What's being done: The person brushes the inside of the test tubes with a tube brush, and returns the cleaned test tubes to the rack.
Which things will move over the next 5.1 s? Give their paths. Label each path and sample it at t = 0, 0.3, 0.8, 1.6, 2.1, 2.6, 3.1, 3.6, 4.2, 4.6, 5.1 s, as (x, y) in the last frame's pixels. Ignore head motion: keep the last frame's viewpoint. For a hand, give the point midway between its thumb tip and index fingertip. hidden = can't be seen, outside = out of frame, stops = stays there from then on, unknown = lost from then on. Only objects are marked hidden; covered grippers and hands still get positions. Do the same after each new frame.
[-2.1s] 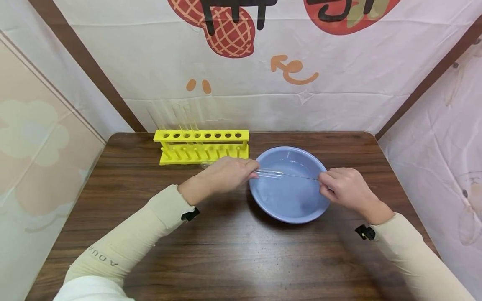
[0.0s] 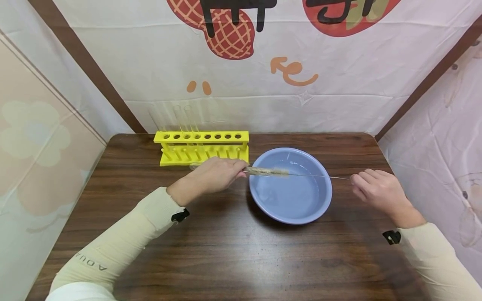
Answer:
wire-handled tube brush: (305, 175) (309, 174) (311, 175) (311, 173) (315, 173) (321, 178) (320, 185) (321, 185) (319, 186) stops
clear glass test tube: (230, 169) (227, 169) (227, 167) (225, 165) (225, 165) (220, 156) (189, 132) (160, 119) (152, 111) (156, 108) (162, 118)
left hand: (236, 173) (234, 172) (233, 171) (231, 168) (231, 169) (223, 156) (195, 127) (164, 112) (149, 106) (154, 106) (158, 116)
right hand: (349, 180) (353, 180) (353, 186) (355, 184) (355, 182) (359, 184) (355, 188) (356, 190) (354, 191) stops

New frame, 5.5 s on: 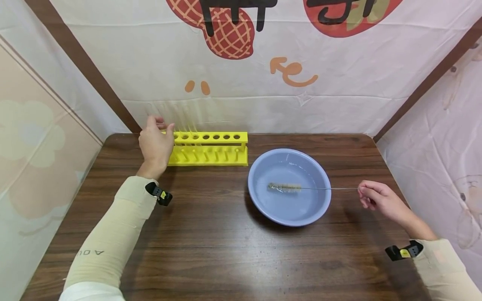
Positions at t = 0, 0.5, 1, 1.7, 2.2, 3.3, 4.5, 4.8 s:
wire-handled tube brush: (316, 188) (315, 188) (314, 188) (313, 187) (313, 187) (314, 186) (318, 177) (316, 176)
clear glass test tube: (184, 131) (184, 131) (184, 131) (182, 129) (165, 118) (197, 147) (222, 163) (223, 164)
left hand: (158, 122) (159, 128) (168, 129) (171, 127) (159, 115) (194, 147) (224, 163) (227, 165)

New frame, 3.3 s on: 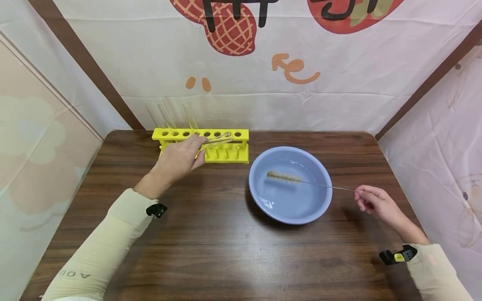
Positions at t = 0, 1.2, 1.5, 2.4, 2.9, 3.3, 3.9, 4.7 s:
wire-handled tube brush: (315, 184) (320, 175) (317, 174) (309, 175) (301, 171) (289, 173) (274, 173) (274, 172)
clear glass test tube: (198, 145) (223, 160) (224, 162) (234, 165) (239, 162) (246, 167) (255, 170) (260, 169)
left hand: (195, 145) (225, 161) (228, 163) (238, 167) (243, 164) (248, 170) (258, 173) (263, 172)
right hand: (347, 195) (357, 188) (356, 186) (347, 184) (338, 181) (328, 182) (308, 181) (315, 183)

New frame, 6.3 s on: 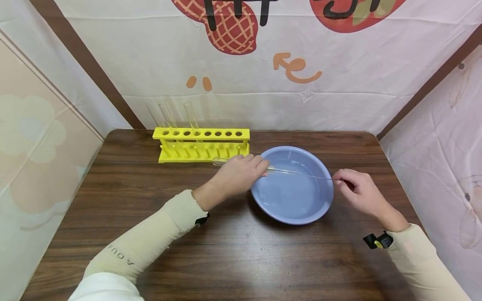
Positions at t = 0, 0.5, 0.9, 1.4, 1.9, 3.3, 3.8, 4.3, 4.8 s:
wire-handled tube brush: (288, 172) (299, 172) (300, 170) (298, 171) (306, 171) (326, 172) (325, 173) (321, 172) (308, 170)
clear glass test tube: (253, 167) (251, 166) (246, 164) (244, 161) (244, 162) (240, 164) (240, 163) (240, 161) (244, 161)
left hand: (256, 169) (252, 168) (250, 166) (247, 164) (248, 165) (243, 166) (243, 166) (242, 164) (246, 165)
right hand: (325, 182) (340, 180) (339, 179) (337, 186) (345, 183) (377, 173) (371, 178) (362, 182) (346, 182)

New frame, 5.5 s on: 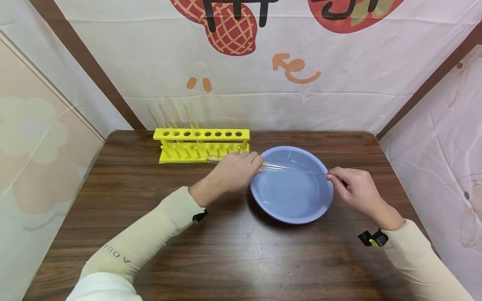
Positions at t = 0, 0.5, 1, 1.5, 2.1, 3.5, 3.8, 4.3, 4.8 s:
wire-handled tube brush: (282, 168) (271, 168) (267, 167) (268, 166) (275, 168) (311, 169) (315, 170) (320, 172) (324, 174)
clear glass test tube: (247, 163) (252, 165) (252, 164) (254, 163) (250, 163) (238, 160) stops
left hand: (251, 165) (255, 168) (256, 167) (256, 166) (253, 167) (238, 165) stops
right hand: (317, 178) (306, 177) (302, 179) (306, 179) (311, 183) (354, 179) (357, 177) (363, 178) (371, 174)

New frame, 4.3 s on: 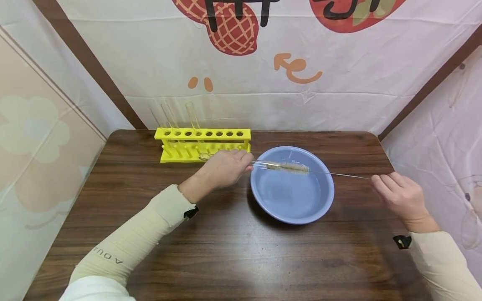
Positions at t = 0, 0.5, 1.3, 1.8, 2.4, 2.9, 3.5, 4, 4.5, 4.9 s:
wire-handled tube brush: (321, 172) (325, 174) (312, 169) (298, 167) (275, 165) (268, 164) (267, 166) (273, 165) (283, 167) (291, 168)
clear glass test tube: (240, 161) (240, 163) (241, 161) (243, 160) (251, 162) (254, 162) (253, 163) (248, 162) (244, 162) (241, 161)
left hand: (240, 165) (240, 166) (242, 164) (245, 164) (254, 165) (255, 166) (253, 167) (249, 165) (245, 166) (242, 165)
right hand: (365, 178) (372, 174) (356, 170) (339, 171) (314, 173) (303, 172) (301, 176) (309, 172) (321, 175) (331, 174)

